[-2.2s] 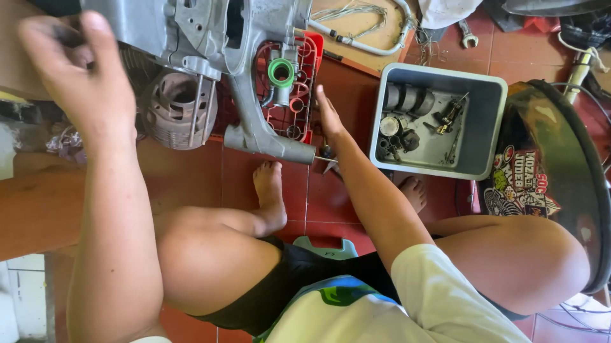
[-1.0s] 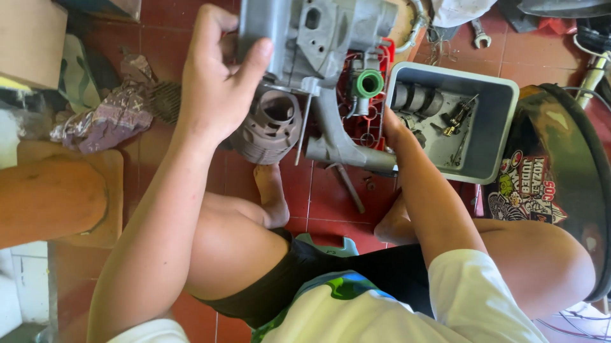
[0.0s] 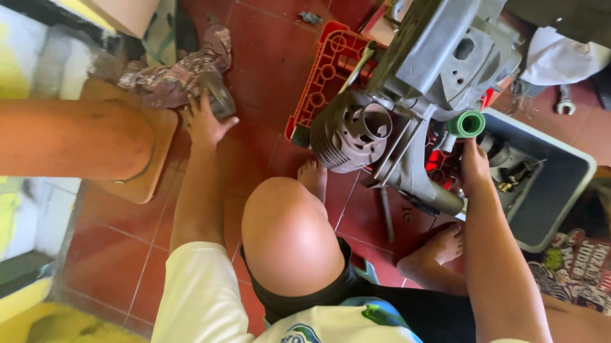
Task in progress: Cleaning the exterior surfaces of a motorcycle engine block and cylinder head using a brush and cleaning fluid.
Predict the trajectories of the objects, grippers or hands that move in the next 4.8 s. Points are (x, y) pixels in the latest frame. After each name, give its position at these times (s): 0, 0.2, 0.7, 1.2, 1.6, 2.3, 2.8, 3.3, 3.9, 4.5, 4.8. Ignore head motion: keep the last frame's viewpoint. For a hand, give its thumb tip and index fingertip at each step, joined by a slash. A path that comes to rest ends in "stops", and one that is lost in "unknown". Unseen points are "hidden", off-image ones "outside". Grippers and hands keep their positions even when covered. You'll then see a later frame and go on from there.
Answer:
round finned cylinder head: (218, 95) (216, 94) (225, 96) (266, 84) (362, 120) (403, 141) (442, 158) (417, 158) (437, 138) (419, 185) (404, 188)
orange-handled paintbrush: hidden hidden hidden (484, 117) (423, 135) (439, 156) (466, 205) (589, 129) (495, 152) (463, 195) (444, 199)
left hand: (236, 121)/(203, 91) (234, 100)/(202, 84) (228, 98)/(206, 78) (252, 91)/(258, 47) (326, 119)/(362, 57) (353, 162)/(395, 130) (390, 207)/(431, 121) (411, 131)/(382, 109) (405, 151)/(391, 89) (389, 206)/(421, 165) (377, 217)/(400, 157)
right hand: (472, 128)/(458, 143) (458, 132)/(450, 148) (454, 130)/(442, 146) (475, 129)/(489, 130) (394, 143)/(419, 105) (398, 170)/(442, 133) (429, 185)/(462, 161) (587, 106)/(529, 102) (463, 153)/(461, 117) (437, 187)/(455, 147) (410, 229)/(421, 165)

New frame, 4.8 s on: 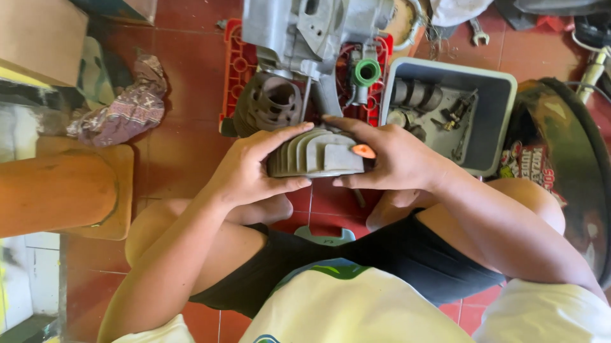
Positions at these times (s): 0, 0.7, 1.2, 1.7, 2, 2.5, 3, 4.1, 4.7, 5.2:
round finned cylinder head: (317, 153) (319, 187) (313, 174) (309, 170) (311, 172) stops
orange-handled paintbrush: (363, 151) (326, 175) (315, 182) (315, 181) (316, 180) (336, 154) (406, 60) (358, 76) (402, 81) (355, 127)
left hand: (311, 188)/(308, 127) (320, 197)/(328, 147) (299, 186)/(310, 135) (299, 181)/(309, 130) (284, 150)/(287, 104) (271, 124)/(259, 80) (285, 82)/(254, 61) (322, 65)/(276, 44) (314, 90)/(283, 78) (296, 78)/(271, 40)
right hand: (344, 188)/(332, 127) (318, 195)/(315, 188) (315, 182)/(311, 170) (319, 182)/(323, 164) (318, 191)/(316, 170) (338, 161)/(331, 145) (420, 40)/(391, 60) (339, 79)/(356, 82) (419, 56)/(397, 71) (334, 122)/(327, 103)

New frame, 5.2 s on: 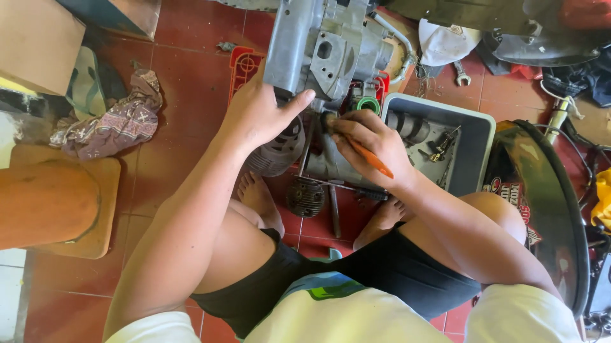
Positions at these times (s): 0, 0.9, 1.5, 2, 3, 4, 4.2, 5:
orange-handled paintbrush: (357, 146) (415, 120) (415, 125) (395, 136) (407, 112) (343, 141) (343, 147) (341, 152)
grey metal engine block: (325, 65) (323, 67) (319, 64) (311, 65) (310, 70) (309, 75) (308, 75) (313, 70)
left hand: (305, 97)/(284, 61) (303, 96)/(281, 86) (299, 97)/(272, 83) (296, 99)/(262, 91) (296, 106)/(273, 91) (298, 105)/(263, 93) (295, 105)/(265, 82) (298, 110)/(268, 95)
right hand: (338, 140)/(333, 122) (384, 117)/(387, 113) (398, 132)/(403, 125) (389, 142)/(389, 135) (388, 114)/(393, 107) (337, 152)/(344, 145) (332, 139)/(332, 128) (329, 147)/(330, 135)

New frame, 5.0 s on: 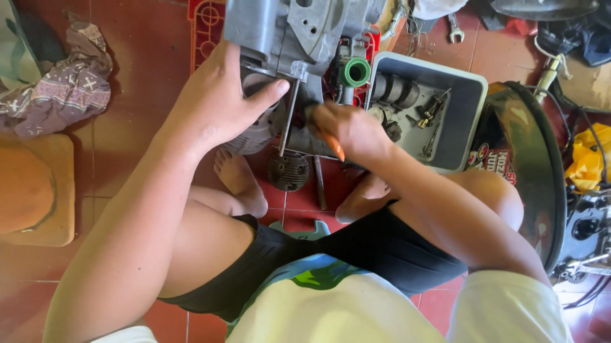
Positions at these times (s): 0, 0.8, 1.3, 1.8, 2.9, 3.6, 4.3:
orange-handled paintbrush: (327, 136) (348, 145) (336, 132) (356, 154) (316, 114) (326, 129) (320, 163)
grey metal engine block: (296, 36) (295, 51) (291, 60) (269, 65) (264, 66) (262, 68) (262, 74)
left hand: (278, 87)/(241, 66) (281, 87)/(240, 30) (273, 68)/(239, 47) (275, 77)/(236, 47) (284, 72)/(247, 52) (286, 73)/(249, 51) (285, 75)/(246, 58)
right hand: (313, 131)/(316, 116) (333, 147)/(341, 140) (317, 143)/(322, 135) (350, 161)/(346, 151) (304, 111)/(305, 106) (302, 124)/(309, 122) (302, 151)/(304, 144)

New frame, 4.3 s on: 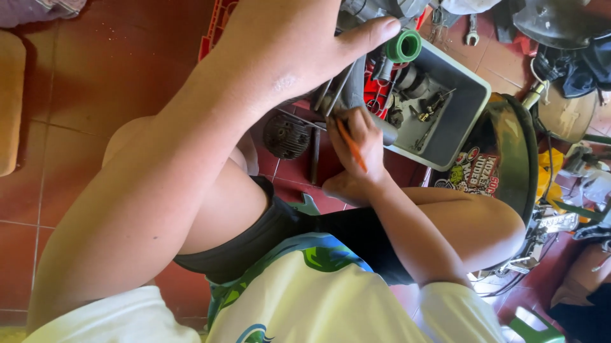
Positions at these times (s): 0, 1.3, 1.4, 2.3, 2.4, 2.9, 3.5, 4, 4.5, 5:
orange-handled paintbrush: (348, 141) (328, 153) (355, 142) (427, 146) (437, 151) (370, 116) (412, 138) (434, 124) (397, 138) (373, 137)
grey metal engine block: (363, 13) (356, 19) (360, 22) (393, 46) (390, 44) (393, 32) (380, 35) (364, 63) (351, 43) (371, 32)
left hand: (391, 23)/outside (382, 32)/outside unknown
right hand: (333, 123)/(339, 116) (317, 146)/(319, 127) (340, 153)/(342, 132) (407, 139)/(413, 136) (419, 141)/(425, 142) (350, 110)/(359, 107) (399, 120)/(404, 136) (399, 110)/(404, 104) (370, 131)/(381, 133) (356, 124)/(366, 121)

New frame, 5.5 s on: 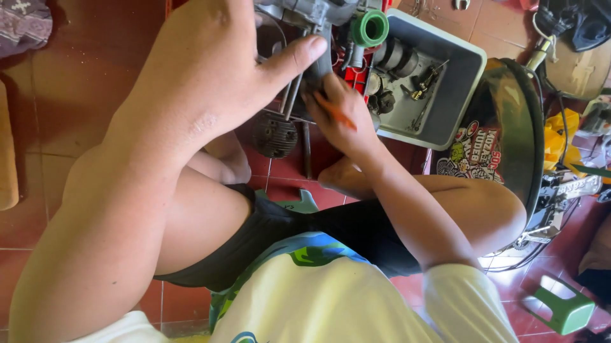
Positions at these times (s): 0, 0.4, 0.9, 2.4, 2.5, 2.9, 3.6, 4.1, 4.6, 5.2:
orange-handled paintbrush: (330, 107) (339, 70) (359, 138) (337, 91) (354, 105) (393, 117) (408, 106) (394, 146) (399, 140) (359, 145)
grey metal engine block: (310, 17) (297, 14) (294, 22) hidden (290, 38) (290, 39) (302, 38) (304, 32) (303, 26) (322, 27)
left hand: (309, 46)/(256, 2) (313, 49)/(248, 2) (321, 50)/(254, 16) unknown
right hand: (312, 97)/(325, 92) (308, 65)/(315, 55) (335, 135)/(344, 130) (309, 88)/(315, 82) (328, 103)/(339, 101) (365, 114)/(369, 113) (377, 104)/(382, 108) (371, 143)/(380, 139) (372, 130)/(380, 129) (343, 133)/(351, 128)

